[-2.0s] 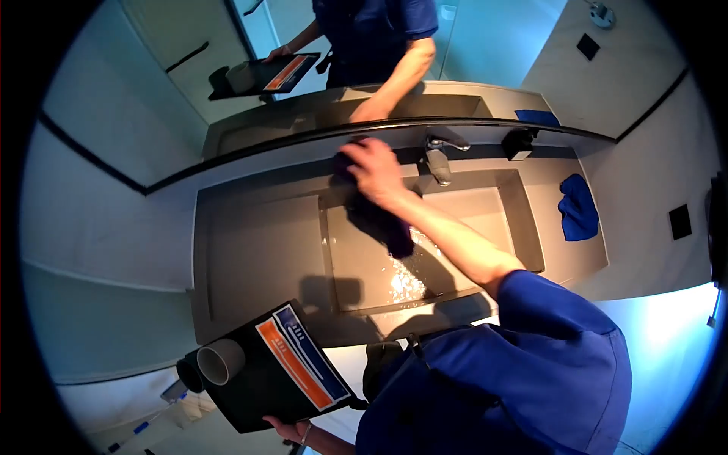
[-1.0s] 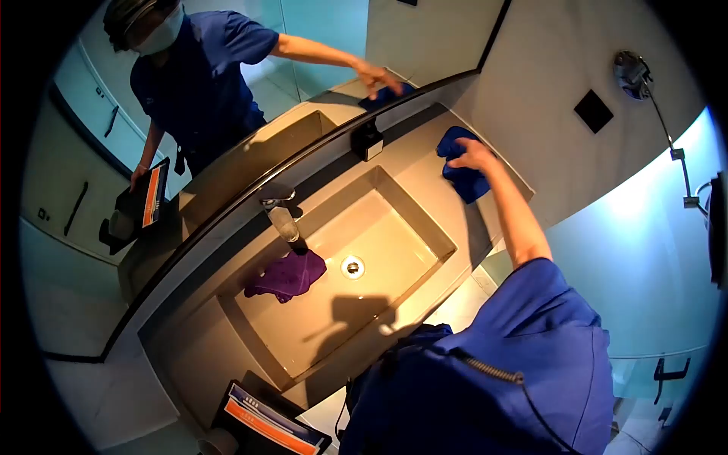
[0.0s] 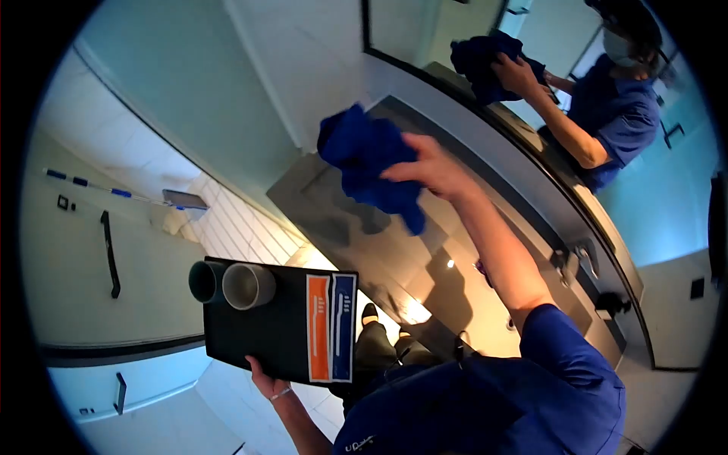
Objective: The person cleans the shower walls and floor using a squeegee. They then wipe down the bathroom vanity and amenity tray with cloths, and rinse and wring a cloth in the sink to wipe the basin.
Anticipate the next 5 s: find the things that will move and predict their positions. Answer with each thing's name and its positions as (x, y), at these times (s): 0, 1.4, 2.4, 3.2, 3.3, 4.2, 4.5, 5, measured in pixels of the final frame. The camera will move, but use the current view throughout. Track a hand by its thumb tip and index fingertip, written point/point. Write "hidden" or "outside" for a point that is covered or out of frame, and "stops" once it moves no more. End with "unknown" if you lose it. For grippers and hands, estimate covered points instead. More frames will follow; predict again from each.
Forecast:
blue cloth: (370, 163) (345, 241) (511, 397) (528, 392) (523, 387) (285, 257) (386, 242) (362, 230)
black amenity tray: (280, 324) (275, 309) (371, 203) (368, 191) (369, 192) (385, 199) stops
white cup: (248, 286) (249, 271) (389, 154) (382, 148) (382, 147) (401, 155) stops
dark green cup: (207, 281) (212, 263) (348, 137) (349, 129) (349, 131) (361, 130) stops
orange amenity packet: (318, 328) (311, 320) (413, 234) (407, 224) (408, 225) (471, 236) stops
blue amenity packet: (342, 328) (334, 326) (431, 240) (417, 229) (418, 229) (434, 237) (434, 237) (444, 235)
left hand: (245, 355)/(257, 341) (236, 335)/(249, 326) (326, 208)/(343, 209) (325, 198)/(328, 231) (326, 203)/(328, 234) (292, 256)/(279, 242) (391, 247)/(377, 218) (366, 225)/(363, 204)
right hand: (387, 174)/(376, 156) (368, 266)/(361, 249) (526, 408)/(529, 380) (543, 405)/(539, 375) (540, 401)/(533, 373) (466, 276)/(465, 255) (427, 269)/(431, 239) (427, 267)/(426, 234)

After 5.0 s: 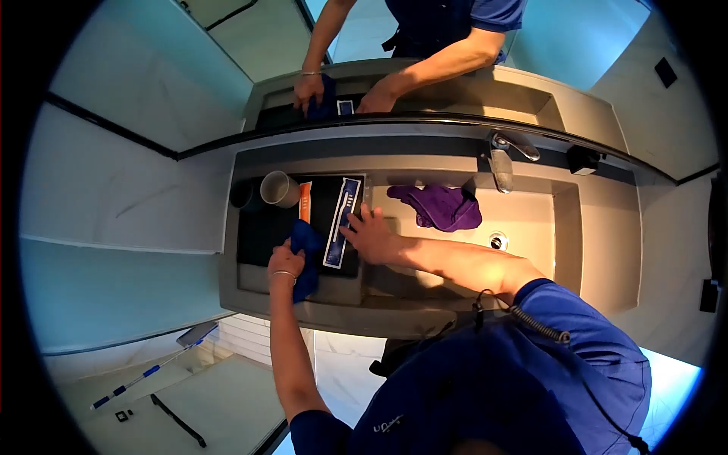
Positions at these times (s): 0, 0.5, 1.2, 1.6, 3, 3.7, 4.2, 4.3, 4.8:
purple cloth: (442, 207) (442, 207) (442, 207) (442, 207) (442, 207) (442, 207) (497, 228) (510, 233) (526, 237)
blue cloth: (303, 257) (310, 284) (296, 297) (299, 298) (318, 310) (313, 290) (289, 290) (279, 291) (279, 291)
orange amenity packet: (305, 207) (306, 215) (342, 228) (320, 224) (356, 238) (346, 219) stops
blue amenity packet: (341, 223) (320, 229) (320, 229) (301, 237) (332, 221) stops
left hand: (301, 252)/(291, 238) (305, 282)/(298, 274) (288, 296)/(284, 290) (291, 293)/(289, 290) (323, 306)/(312, 298) (313, 281)/(301, 268) (290, 261)/(261, 246) (352, 248)/(331, 222) (493, 235)/(494, 231)
right hand: (363, 250)/(344, 227) (315, 229)/(306, 223) (345, 243)/(344, 231) (313, 236)/(322, 211) (347, 246)/(365, 214) (373, 220)/(376, 208) (512, 236)/(512, 224) (527, 246)/(527, 233) (572, 224)/(573, 213)

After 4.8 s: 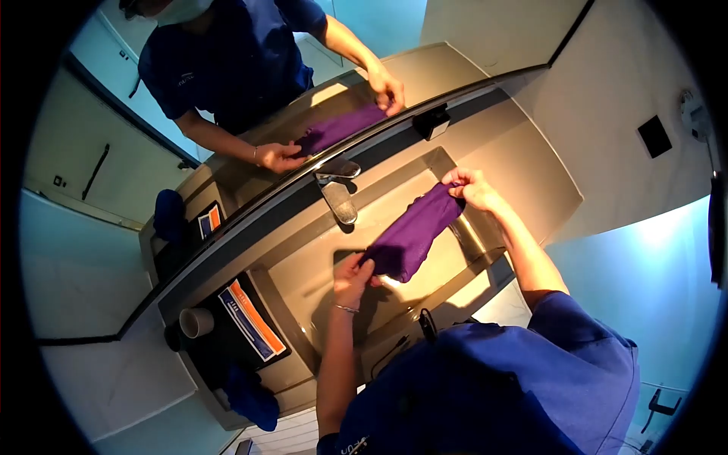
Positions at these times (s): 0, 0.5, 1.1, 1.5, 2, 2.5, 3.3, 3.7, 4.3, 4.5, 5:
purple cloth: (414, 233) (388, 246) (329, 262) (338, 276) (355, 260) (360, 271) (362, 264) (355, 262) (356, 255) (356, 274) (343, 263)
left hand: (371, 262)/(372, 256) (350, 231)/(343, 225) (308, 290)/(305, 280) (311, 304)/(335, 309) (361, 276)/(365, 256) (322, 278)/(349, 267) (328, 276)/(346, 264) (335, 256)/(352, 250) (325, 292)/(326, 278) (344, 312)/(336, 285) (320, 323)/(314, 298)
right hand: (449, 192)/(444, 181) (347, 166)/(337, 166) (355, 257)/(356, 249) (340, 266)/(334, 249) (349, 245)/(358, 234) (359, 306)/(347, 287) (352, 314)/(341, 291) (343, 231)/(356, 220) (407, 260)/(394, 257) (385, 289)/(373, 274) (380, 202)/(372, 197)

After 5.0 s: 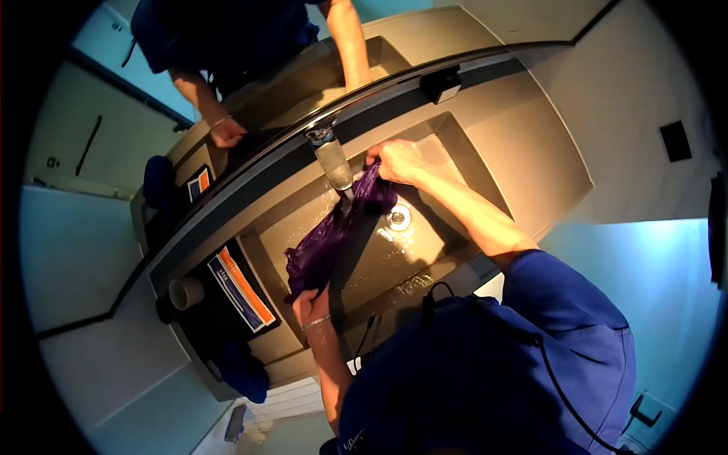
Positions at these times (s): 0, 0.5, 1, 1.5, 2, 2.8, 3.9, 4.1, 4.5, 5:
purple cloth: (338, 230) (362, 203) (347, 251) (343, 244) (349, 250) (355, 254) (382, 212) (386, 204) (362, 207) (373, 214)
left hand: (312, 295)/(306, 266) (324, 262)/(316, 243) (309, 315)/(295, 282) (339, 304)/(343, 293) (327, 231)/(355, 219) (330, 234)/(356, 222) (334, 250)/(323, 251) (378, 245)/(354, 234) (322, 246)/(323, 225) (345, 235)/(345, 227)
right hand: (381, 166)/(372, 160) (415, 153)/(418, 141) (383, 261)/(367, 240) (347, 205)/(346, 201) (348, 279)/(339, 269) (368, 299)/(343, 293) (409, 215)/(412, 210) (394, 216)/(401, 219) (381, 194)/(378, 189) (389, 212)/(390, 200)

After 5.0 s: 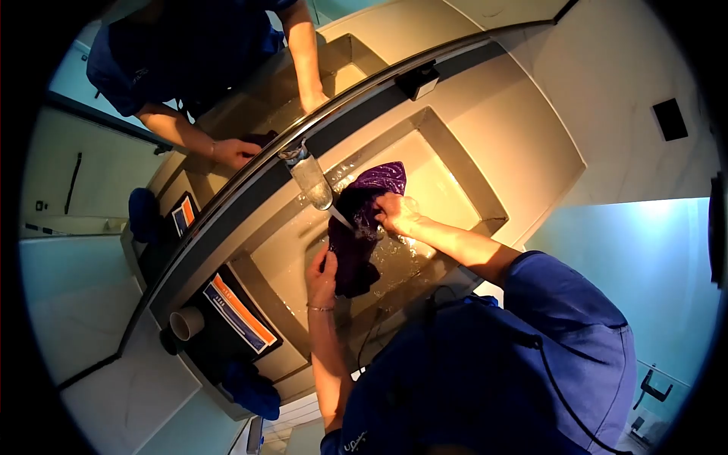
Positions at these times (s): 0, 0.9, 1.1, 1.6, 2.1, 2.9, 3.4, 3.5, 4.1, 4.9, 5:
purple cloth: (359, 224) (348, 235) (353, 263) (355, 230) (341, 239) (383, 277) (371, 267) (373, 263) (359, 261) (346, 217) (340, 202)
left hand: (333, 251)/(332, 241) (335, 249)/(353, 249) (326, 234)/(354, 232) (318, 245)/(343, 224) (361, 252)/(352, 244) (353, 252)/(371, 246) (356, 257)/(344, 247) (374, 266)/(366, 257) (340, 262)/(348, 256) (341, 234)/(331, 227) (334, 221)/(331, 214)
right hand: (377, 219)/(376, 206) (367, 244)/(341, 221) (375, 263)/(347, 244) (355, 205)/(339, 215) (320, 228)/(326, 228) (382, 298)/(374, 280) (382, 233)/(381, 234) (366, 230)/(367, 240) (351, 229)/(356, 233) (332, 139)/(335, 174) (304, 136)/(313, 162)

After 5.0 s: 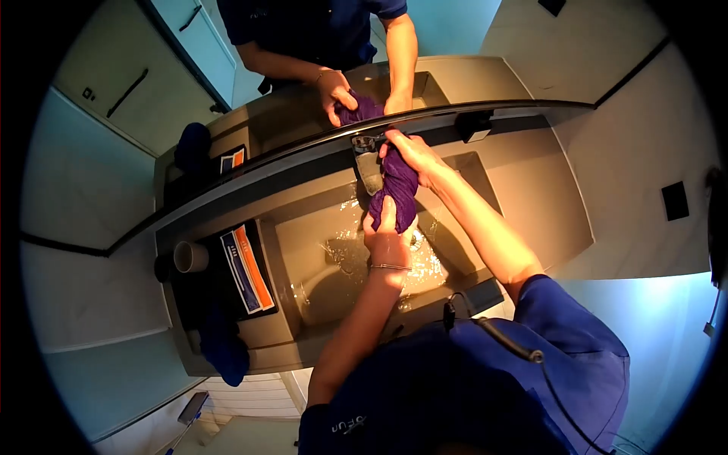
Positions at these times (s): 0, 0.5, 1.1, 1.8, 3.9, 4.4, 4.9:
purple cloth: (395, 191) (402, 269) (389, 269) (363, 286) hidden hidden hidden
left hand: (387, 202)/(381, 201) (406, 272)/(399, 257) (438, 290)/(441, 282) (401, 304)/(400, 298) unknown
right hand: (386, 130)/(384, 153) (401, 248)/(401, 254) (368, 276)/(379, 276) (338, 278)/(343, 277) unknown

